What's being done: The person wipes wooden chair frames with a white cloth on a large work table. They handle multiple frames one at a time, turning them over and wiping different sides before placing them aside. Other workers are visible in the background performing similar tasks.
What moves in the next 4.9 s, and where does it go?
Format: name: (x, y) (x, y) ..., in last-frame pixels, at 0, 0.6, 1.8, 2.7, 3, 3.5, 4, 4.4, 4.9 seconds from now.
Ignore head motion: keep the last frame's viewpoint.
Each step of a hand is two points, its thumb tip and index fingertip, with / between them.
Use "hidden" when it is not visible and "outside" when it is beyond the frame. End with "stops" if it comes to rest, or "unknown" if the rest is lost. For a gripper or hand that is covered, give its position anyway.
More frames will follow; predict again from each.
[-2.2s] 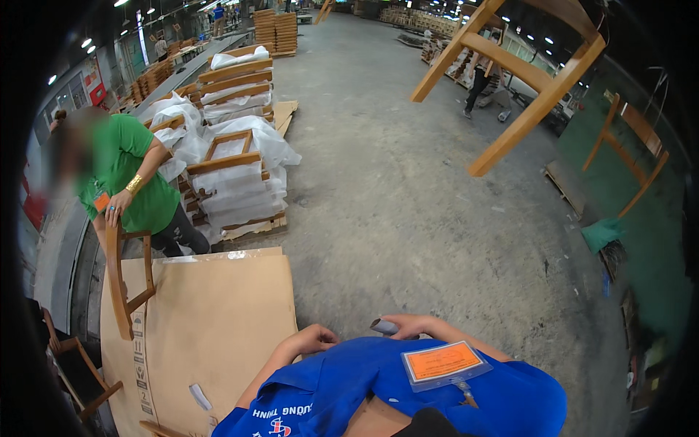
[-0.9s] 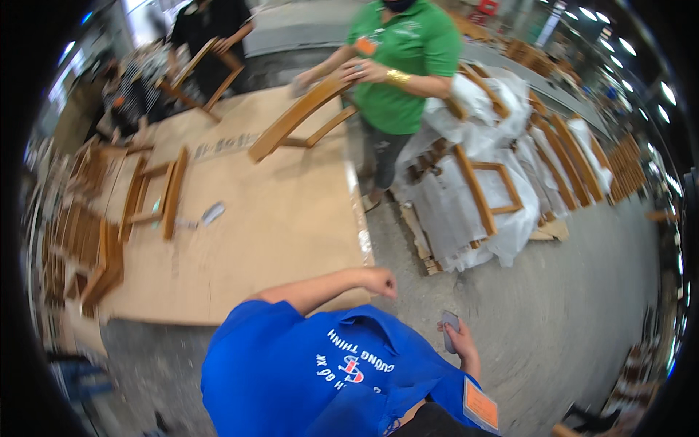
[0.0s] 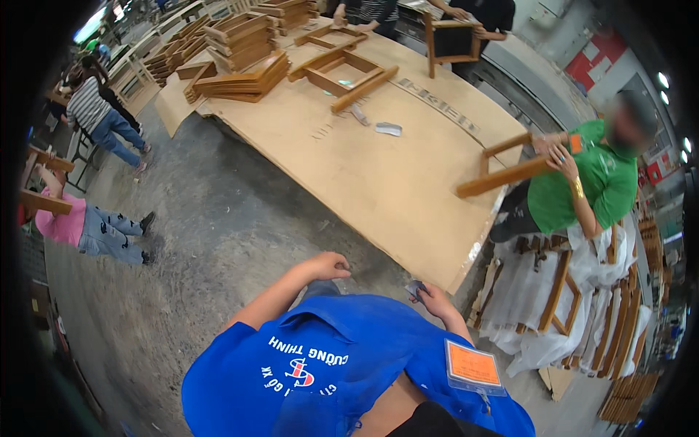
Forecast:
white folded cloth: (415, 290) (327, 207) (318, 189) (271, 89) (251, 104) (309, 112) (295, 122) (300, 129) (311, 131)
wooden chair side frame: (331, 71) (331, 71) (342, 73) (283, 71) (294, 76) (325, 75) (322, 70) (316, 69) (322, 67)
left hand: (347, 276)/(344, 267) (266, 213)/(266, 209) (339, 99)/(342, 95) (253, 26)/(266, 25) (269, 24)/(284, 28) (314, 62)/(320, 54) (312, 62)/(314, 56) (304, 63)/(305, 58) (310, 69)/(311, 62)
right hand: (416, 290)/(411, 293) (324, 211)/(326, 210) (311, 186)/(318, 190) (267, 96)/(269, 72) (255, 110)/(247, 87) (301, 117)/(298, 105) (288, 129)/(286, 116) (288, 126)/(287, 121) (300, 123)/(303, 124)

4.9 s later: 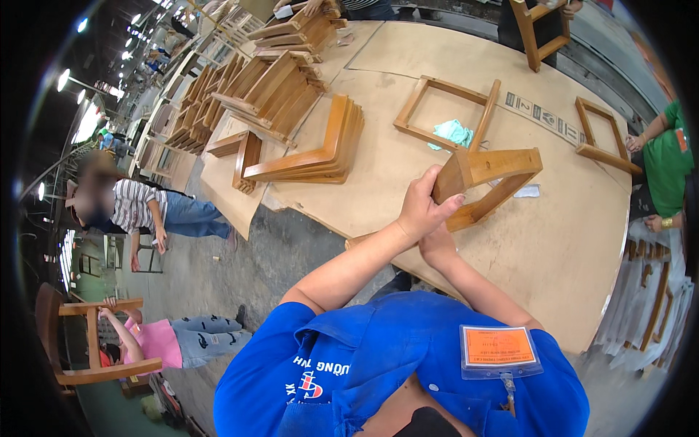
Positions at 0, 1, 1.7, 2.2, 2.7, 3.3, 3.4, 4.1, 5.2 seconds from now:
white folded cloth: (448, 235) (472, 229) (443, 235) (451, 224) (455, 235) (466, 272) (470, 267) (476, 247) (485, 251)
wooden chair side frame: (475, 191) (474, 202) (470, 197) (465, 205) (433, 202) (418, 210) stops
left hand: (458, 198)/(448, 174) (452, 204)/(444, 178) (438, 207)/(432, 174) (427, 220)/(422, 184) (386, 215)/(382, 189) (406, 214)/(405, 186) (426, 210)/(422, 185) (431, 201)/(413, 177) (432, 203)/(411, 182)
right hand: (429, 225)/(430, 220) (451, 223)/(449, 221) (429, 245)/(422, 232) (432, 234)/(422, 220) (435, 233)/(437, 222) (476, 256)/(466, 253) (480, 253)/(469, 250) (468, 252)/(460, 238) (468, 257)/(466, 242)

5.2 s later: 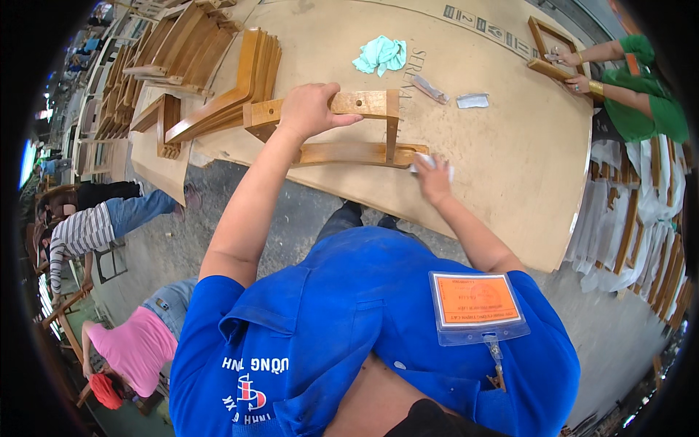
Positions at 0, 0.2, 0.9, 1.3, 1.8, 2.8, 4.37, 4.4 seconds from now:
white folded cloth: (433, 167) (420, 167) (439, 154) (420, 152) (412, 147) (391, 148) (454, 158) (455, 163)
wooden chair side frame: (339, 129) (339, 129) (341, 146) (335, 163) (334, 163) (333, 183) (348, 156) (349, 154)
left hand: (358, 119)/(332, 99) (359, 120)/(329, 103) (352, 153)/(326, 133) (354, 181)/(327, 162) (357, 186)/(327, 167) (356, 219)/(332, 204) (339, 172)/(328, 149) (338, 167)/(328, 143)
right hand: (414, 176)/(411, 160) (410, 178)/(404, 163) (440, 162)/(437, 146) (413, 165)/(405, 151) (410, 161)/(394, 150) (389, 144)/(389, 139) (444, 157)/(450, 145) (450, 159)/(455, 149)

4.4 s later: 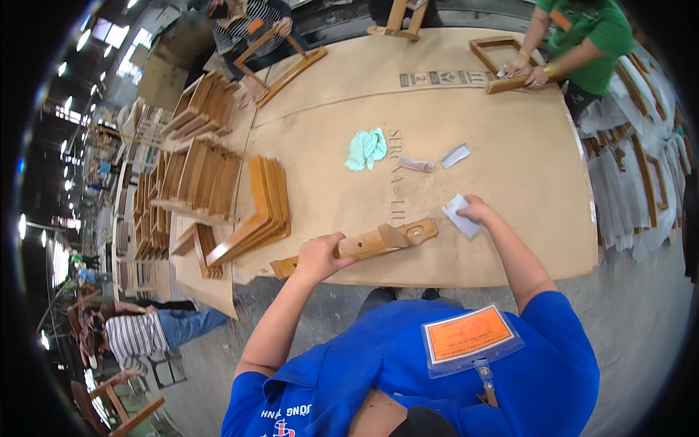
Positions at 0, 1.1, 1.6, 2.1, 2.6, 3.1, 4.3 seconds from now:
white folded cloth: (462, 215) (392, 214) (400, 208) (390, 212) (398, 205) (400, 231) hidden
wooden chair side frame: (360, 246) (357, 212) (356, 213) (354, 212) (353, 208) (348, 214) (343, 203)
left hand: (355, 259)/(341, 242) (361, 206)/(347, 193) (365, 208)/(351, 193) (363, 205)/(350, 191) (360, 199)/(348, 184) (353, 210)/(353, 191) (338, 180)/(316, 179)
right hand: (455, 214)/(458, 203) (399, 229)/(401, 206) (404, 218)/(401, 198) (394, 215)/(394, 200) (404, 213)/(403, 197) (404, 244)/(395, 228) (361, 231)/(369, 232)

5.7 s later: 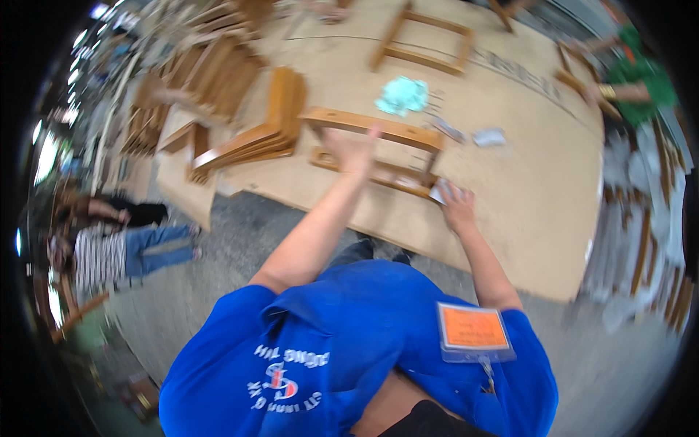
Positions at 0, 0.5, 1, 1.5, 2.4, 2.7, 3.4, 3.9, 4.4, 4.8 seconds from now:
white folded cloth: (441, 192) (435, 186) (441, 188) (439, 188) (452, 195) (450, 203) (446, 209) (427, 195) (421, 195) (455, 209)
wooden chair side frame: (374, 153) (385, 139) (385, 139) (382, 141) (382, 144) (385, 142) (389, 142) (383, 141) (381, 144) (386, 139)
left hand: (378, 126)/(323, 118) (383, 111)/(364, 90) (386, 127)/(375, 106) (386, 131)/(372, 107) (382, 131)/(371, 107) (383, 125)/(372, 102) (386, 125)/(373, 104) (393, 120)/(379, 100) (396, 123)/(378, 103) (387, 107)/(386, 91)
right hand: (446, 208)/(441, 187) (435, 200)/(434, 179) (436, 199)/(430, 181) (434, 199)/(431, 181) (446, 210)/(449, 191) (447, 212)/(442, 194) (439, 219)/(434, 200) (422, 204)/(415, 190) (416, 203)/(409, 188) (453, 219)/(449, 201)

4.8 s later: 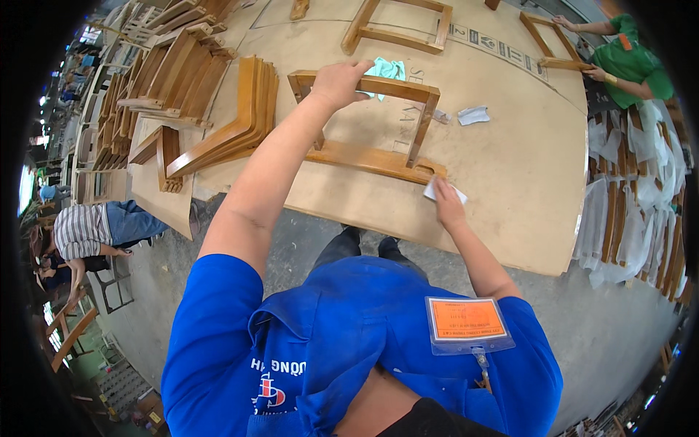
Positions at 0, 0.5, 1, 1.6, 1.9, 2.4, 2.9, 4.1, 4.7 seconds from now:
white folded cloth: (443, 191) (445, 206) (385, 183) (358, 185) (370, 183) (344, 183) (354, 185) (454, 133) (339, 137)
wooden chair side frame: (369, 126) (379, 136) (379, 139) (383, 140) (383, 143) (379, 142) (377, 139) (351, 160) (342, 144)
left hand: (368, 91)/(366, 75) (379, 89)/(387, 77) (312, 173)/(301, 174) (318, 170)/(316, 171) (316, 169)/(323, 173) (305, 168)/(324, 171) (301, 168)/(307, 172) (321, 151)/(321, 133) (270, 137)/(265, 130)
right hand: (442, 201)/(437, 183) (450, 219)/(443, 200) (380, 191)/(371, 174) (356, 193)/(344, 179) (366, 191)/(352, 178) (343, 192)/(327, 180) (355, 198)/(336, 186) (451, 153)/(436, 126) (341, 157)/(322, 134)

